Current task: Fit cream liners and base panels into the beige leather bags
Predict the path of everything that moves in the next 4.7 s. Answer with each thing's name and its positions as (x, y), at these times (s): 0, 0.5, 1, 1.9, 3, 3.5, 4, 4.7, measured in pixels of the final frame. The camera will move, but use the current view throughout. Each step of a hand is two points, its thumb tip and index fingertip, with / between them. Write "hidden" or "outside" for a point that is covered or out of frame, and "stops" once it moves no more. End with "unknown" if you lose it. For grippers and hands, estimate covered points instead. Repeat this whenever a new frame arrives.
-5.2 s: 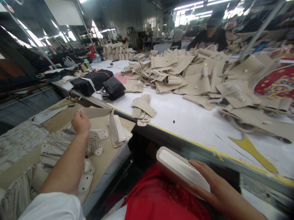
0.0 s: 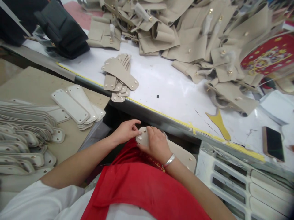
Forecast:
beige leather bag with cream liner: (164, 138) (165, 138) (165, 137) (158, 135) (159, 136) (159, 135) (161, 134) (162, 155)
left hand: (142, 132)/(142, 124) (141, 132)/(143, 124) (142, 132)/(144, 124) (186, 177)/(193, 157) (190, 176)/(194, 160) (192, 179)/(198, 161) (144, 136)/(137, 136) (143, 136)/(136, 136)
right hand: (139, 144)/(145, 129) (140, 142)/(145, 129) (139, 143)/(145, 128) (199, 171)/(198, 176) (199, 169)/(199, 176) (199, 168)/(199, 176) (171, 163)/(180, 143) (142, 147)/(151, 129)

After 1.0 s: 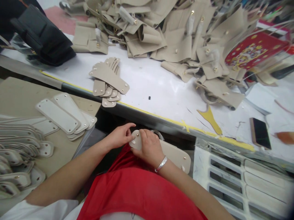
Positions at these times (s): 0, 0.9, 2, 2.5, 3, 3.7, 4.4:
beige leather bag with cream liner: (159, 137) (153, 136) (154, 137) (154, 136) (156, 135) (158, 157) (158, 138)
left hand: (135, 137)/(137, 127) (182, 177)/(187, 156) (186, 176)/(189, 159) (188, 178)/(192, 160) (136, 141)/(130, 141) (136, 140)/(130, 141) (135, 138)/(129, 139)
right hand: (132, 148)/(138, 132) (194, 169)/(193, 175) (194, 167)/(194, 174) (193, 167)/(195, 174) (166, 165)/(173, 144) (136, 153)/(144, 133) (136, 152)/(142, 132)

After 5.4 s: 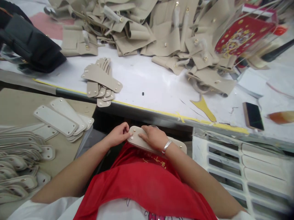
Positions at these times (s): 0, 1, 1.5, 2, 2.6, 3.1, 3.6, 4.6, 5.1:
beige studded base panel: (156, 141) (159, 145) (158, 146) (161, 145) (160, 144) (158, 143) (161, 142) (160, 144) (158, 144)
beige leather bag with cream liner: (154, 150) (158, 155) (157, 152) (167, 137) (166, 134) (164, 132) (167, 133) (165, 134) (164, 136)
left hand: (132, 134)/(128, 133) (164, 150)/(164, 139) (177, 166)/(181, 142) (181, 164)/(183, 146) (176, 160)/(180, 143) (178, 159)/(183, 143) (178, 157)/(182, 143) (171, 159)/(176, 142) (179, 162)/(180, 142)
right hand: (139, 134)/(141, 131) (172, 153)/(175, 140) (187, 158)/(183, 148) (189, 159)/(187, 149) (190, 152)/(190, 158) (188, 152)/(190, 160) (188, 153)/(192, 162) (187, 153)/(191, 160) (186, 154)/(191, 160)

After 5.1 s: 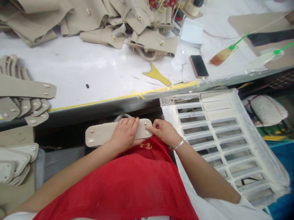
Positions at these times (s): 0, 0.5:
left hand: (144, 138)/(139, 120) (150, 139)/(143, 120)
right hand: (147, 128)/(154, 131) (145, 128)/(150, 120)

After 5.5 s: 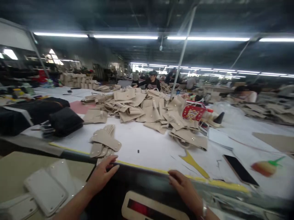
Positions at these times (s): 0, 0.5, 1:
flat beige leather bag with handle: (155, 126) (155, 126) (160, 121)
left hand: (116, 165)/(118, 157) (157, 134)/(156, 128) (151, 118)/(150, 120)
right hand: (171, 176)/(168, 173) (161, 162)/(160, 159) (162, 161)/(161, 159)

